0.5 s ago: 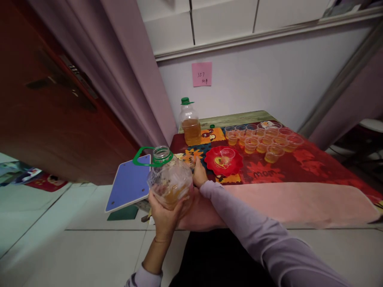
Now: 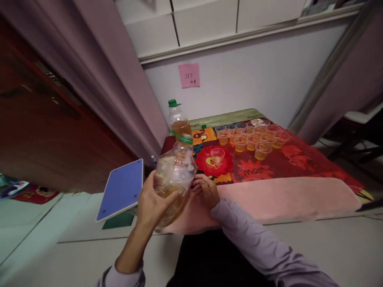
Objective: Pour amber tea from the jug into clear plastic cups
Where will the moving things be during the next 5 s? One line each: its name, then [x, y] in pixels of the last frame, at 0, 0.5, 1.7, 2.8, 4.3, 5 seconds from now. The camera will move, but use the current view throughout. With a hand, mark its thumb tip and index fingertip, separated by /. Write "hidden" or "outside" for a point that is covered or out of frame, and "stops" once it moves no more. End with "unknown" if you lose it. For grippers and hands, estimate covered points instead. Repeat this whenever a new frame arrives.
open clear jug with green handle: [174, 179] [177, 173] [182, 176] [184, 170] stops
left hand: [180, 189]/[158, 171] [182, 183]/[162, 162] [187, 182]/[176, 158] [187, 177]/[180, 159] [188, 173]/[182, 156] [188, 173]/[180, 157]
right hand: [198, 179]/[192, 179] [215, 159]/[225, 148] [197, 188]/[199, 192] stops

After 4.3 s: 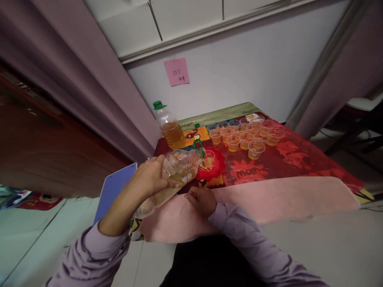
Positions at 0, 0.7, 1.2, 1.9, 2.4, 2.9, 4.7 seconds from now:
open clear jug with green handle: [171, 177] [171, 177] [171, 176] [167, 170] [125, 197] [137, 201] [136, 201]
clear plastic cup: [208, 159] [208, 159] [208, 159] [208, 159] [208, 159] [205, 159] [238, 152]
left hand: [174, 183]/[169, 163] [174, 182]/[167, 164] [174, 181]/[167, 164] [170, 179]/[147, 161] [140, 207]/[114, 202] [153, 207]/[125, 205] [154, 208]/[124, 203]
right hand: [187, 196]/[188, 199] [187, 196]/[188, 199] [187, 196]/[188, 199] [187, 196]/[189, 200] [187, 196]/[190, 199] [204, 164]/[208, 158] [234, 156]/[238, 143]

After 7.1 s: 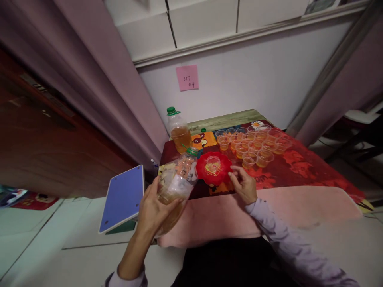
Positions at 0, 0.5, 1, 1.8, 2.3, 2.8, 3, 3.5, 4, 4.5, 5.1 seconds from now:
open clear jug with green handle: [175, 185] [178, 183] [179, 181] [178, 180] [178, 179] [178, 178] [178, 178] [177, 178] [177, 177] [178, 177] [182, 175]
left hand: [180, 196]/[161, 175] [181, 193]/[172, 170] [183, 189]/[176, 164] [180, 187]/[175, 163] [182, 186]/[175, 165] [182, 185]/[175, 163] [182, 185]/[176, 164] [182, 185]/[175, 163] [182, 184]/[176, 163] [182, 184]/[176, 163] [185, 184]/[173, 160]
right hand: [229, 173]/[230, 168] [233, 182]/[232, 185] stops

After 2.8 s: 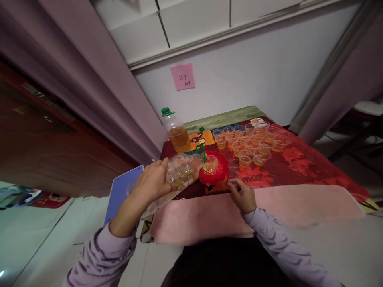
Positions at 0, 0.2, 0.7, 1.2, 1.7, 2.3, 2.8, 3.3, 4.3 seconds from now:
open clear jug with green handle: [172, 179] [171, 179] [171, 179] [171, 178] [172, 178] [176, 176] [165, 193] [166, 188] [166, 189]
clear plastic cup: [211, 164] [211, 164] [211, 164] [211, 164] [211, 164] [211, 164] [211, 164] [212, 164] [263, 175]
left hand: [176, 186]/[170, 164] [175, 186]/[170, 165] [175, 186]/[169, 164] [175, 185]/[170, 165] [175, 185]/[170, 164] [178, 184]/[167, 161] [174, 197]/[155, 187] [178, 199]/[158, 187] [179, 198]/[158, 189]
right hand: [228, 183]/[228, 184] [228, 183]/[228, 184] [229, 183]/[228, 184] [229, 183]/[228, 184] [229, 183]/[228, 184] [229, 182]/[228, 184] [228, 182]/[228, 185] [218, 167]/[221, 161] [256, 177]/[265, 167]

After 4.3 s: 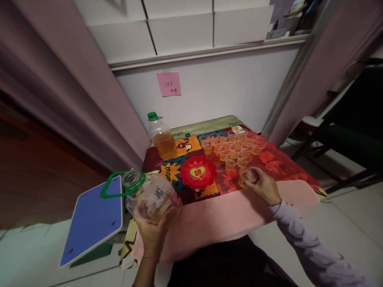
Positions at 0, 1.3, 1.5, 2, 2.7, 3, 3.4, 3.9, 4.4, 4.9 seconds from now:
open clear jug with green handle: [153, 199] [154, 195] [149, 195] [146, 177] [150, 173] [151, 173] [150, 172] [152, 173] [151, 174] [149, 172]
clear plastic cup: [247, 177] [261, 161] [261, 162] [261, 161] [259, 161] stops
left hand: [169, 208]/[144, 201] [168, 209]/[146, 201] [164, 206]/[142, 197] [159, 184]/[138, 180] [160, 184]/[144, 177] [158, 183]/[146, 177] [157, 183]/[146, 176] [160, 184]/[149, 175] stops
right hand: [242, 179]/[249, 169] [255, 166]/[268, 157] [257, 164]/[264, 158] [260, 168]/[266, 162] [252, 164]/[260, 157] [252, 163]/[260, 159] [252, 165]/[260, 159] [252, 165]/[257, 162] [251, 166]/[262, 159] [252, 165]/[261, 159]

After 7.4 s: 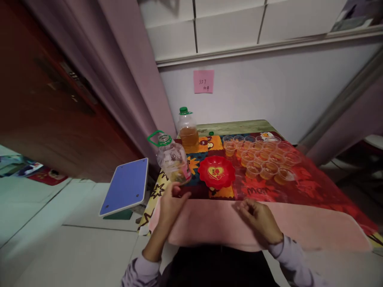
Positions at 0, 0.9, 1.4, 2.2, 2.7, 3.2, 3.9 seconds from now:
open clear jug with green handle: [173, 160] [169, 158] [210, 151] [214, 155] stops
left hand: [188, 192]/[182, 184] [179, 172]/[170, 161] [214, 167]/[206, 152] [208, 171]/[192, 156] [170, 159]/[170, 158] [181, 157]/[180, 155] [176, 161]/[176, 160]
right hand: [236, 204]/[242, 212] [227, 177]/[233, 172] [227, 178]/[233, 172] [232, 182]/[235, 173] [180, 208]/[177, 207] [187, 201]/[184, 204] [187, 195]/[184, 194]

